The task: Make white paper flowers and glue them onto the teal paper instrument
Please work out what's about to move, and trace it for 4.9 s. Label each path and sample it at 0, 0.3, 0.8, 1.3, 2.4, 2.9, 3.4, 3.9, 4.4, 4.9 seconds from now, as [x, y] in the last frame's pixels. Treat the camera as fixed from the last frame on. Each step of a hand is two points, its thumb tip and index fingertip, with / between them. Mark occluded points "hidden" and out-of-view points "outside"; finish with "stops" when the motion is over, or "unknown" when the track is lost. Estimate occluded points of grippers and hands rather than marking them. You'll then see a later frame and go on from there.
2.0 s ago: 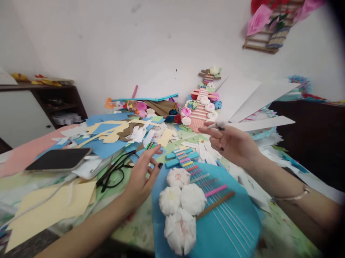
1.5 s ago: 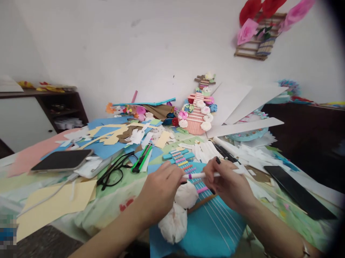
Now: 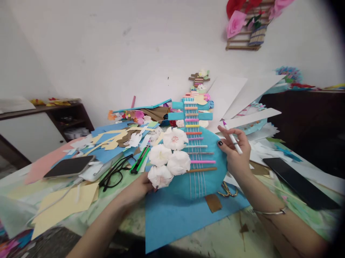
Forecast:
teal paper instrument with white flowers: [191, 159] [189, 160] [186, 169] [183, 169] [183, 169] [185, 168] stops
white marker with purple tip: [232, 138] [232, 141] [232, 142] [206, 172] [217, 160] [215, 161] [300, 130] [225, 178] [219, 218] [196, 195]
left hand: [157, 187]/[159, 187] [171, 207]/[163, 204] [175, 206]/[157, 227] [173, 209]/[157, 230] [172, 207]/[157, 225] [174, 206]/[160, 220] [174, 204]/[159, 219] [174, 203]/[162, 215] [173, 206]/[162, 217] [173, 207]/[159, 225]
right hand: [217, 143]/[228, 135] [216, 144]/[228, 137] [215, 147]/[226, 136] [192, 181]/[193, 176] [199, 173]/[206, 160] [199, 167]/[203, 159] [281, 131]/[276, 116] [199, 176]/[206, 174] [193, 187]/[185, 183] [180, 184]/[182, 170]

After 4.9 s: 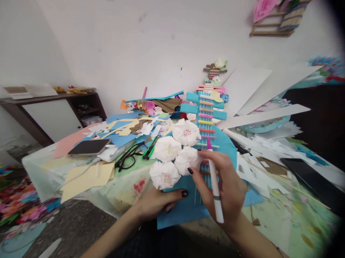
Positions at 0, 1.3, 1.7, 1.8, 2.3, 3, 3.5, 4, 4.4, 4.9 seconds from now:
teal paper instrument with white flowers: [199, 158] [208, 158] [218, 160] [219, 160] [208, 162] [201, 159] stops
white marker with purple tip: [214, 181] [213, 194] [216, 200] [216, 200] [260, 177] [243, 181] [243, 181] [249, 182] [235, 179] [237, 179]
left hand: [185, 192]/[171, 206] [187, 200]/[186, 199] [191, 207]/[198, 203] [192, 207]/[197, 200] [189, 196]/[170, 210] [185, 192]/[170, 201] [184, 192]/[170, 202] stops
right hand: [196, 169]/[201, 155] [199, 179]/[199, 171] [197, 185]/[199, 181] [197, 188]/[198, 181] [237, 165]/[244, 153] [205, 169]/[201, 166] [207, 170]/[202, 168] [209, 170]/[205, 169] [203, 171]/[199, 170] [205, 171]/[202, 170]

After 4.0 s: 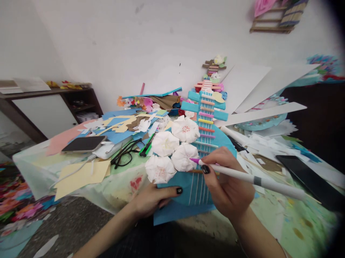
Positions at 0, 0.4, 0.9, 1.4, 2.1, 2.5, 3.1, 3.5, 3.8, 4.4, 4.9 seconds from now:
white marker with purple tip: [245, 178] [231, 175] [233, 175] [236, 180] [241, 179] [240, 178] [241, 178] [248, 183] [247, 184] stops

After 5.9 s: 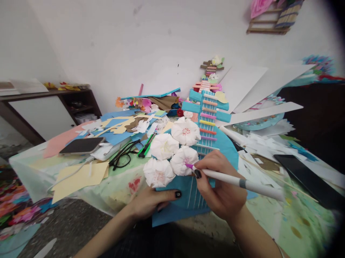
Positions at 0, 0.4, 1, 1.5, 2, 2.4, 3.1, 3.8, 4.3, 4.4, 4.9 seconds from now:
white marker with purple tip: [233, 181] [246, 186] [245, 185] [242, 182] [250, 186] [258, 190] [254, 191] [248, 192] [257, 193] [255, 193] [264, 195]
right hand: [199, 172]/[196, 172] [204, 172]/[201, 172] [205, 172]/[202, 171] [204, 172]/[201, 169] [206, 170]/[203, 168] [210, 171]/[208, 169] [207, 171]/[206, 169] [203, 172]/[200, 171] [208, 173]/[206, 170] [208, 173]/[206, 169] [211, 173]/[211, 169]

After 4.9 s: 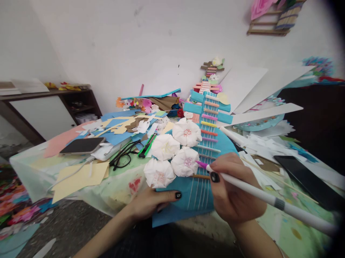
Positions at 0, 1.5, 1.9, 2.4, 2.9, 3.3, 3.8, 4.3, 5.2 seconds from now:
teal paper instrument with white flowers: [200, 160] [200, 159] [200, 159] [200, 159] [200, 160] [199, 158] [190, 149] [212, 161] [209, 165]
white marker with purple tip: [264, 196] [242, 187] [248, 191] [256, 194] [244, 186] [275, 199] [246, 160] [250, 168] [245, 169]
left hand: [179, 194]/[163, 204] [180, 193]/[163, 204] [180, 193]/[164, 203] [180, 193]/[164, 204] [179, 193]/[164, 203] [179, 191]/[165, 200] [180, 184]/[169, 185] [187, 190]/[173, 188] [186, 190]/[172, 193]
right hand: [211, 174]/[211, 169] [206, 174]/[201, 174] [207, 175]/[202, 175] [208, 175]/[204, 175] [206, 172]/[203, 172] [224, 170]/[227, 164] [238, 146]/[246, 133] [244, 157]/[244, 149] [237, 158]/[240, 151]

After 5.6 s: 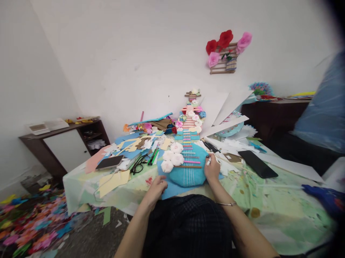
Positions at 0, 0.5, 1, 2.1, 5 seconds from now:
white marker with purple tip: [209, 161] [213, 164] [208, 182] [196, 190] hidden
small white marker cap: hidden [165, 181] [179, 187] [171, 181] hidden
left hand: [168, 184]/[168, 178] [173, 179]/[166, 178] [185, 190]/[178, 190] [171, 177]/[173, 179] unknown
right hand: [204, 156]/[207, 153] [206, 155]/[201, 150] [196, 174]/[188, 180] [185, 187]/[181, 186] [284, 173]/[289, 170]

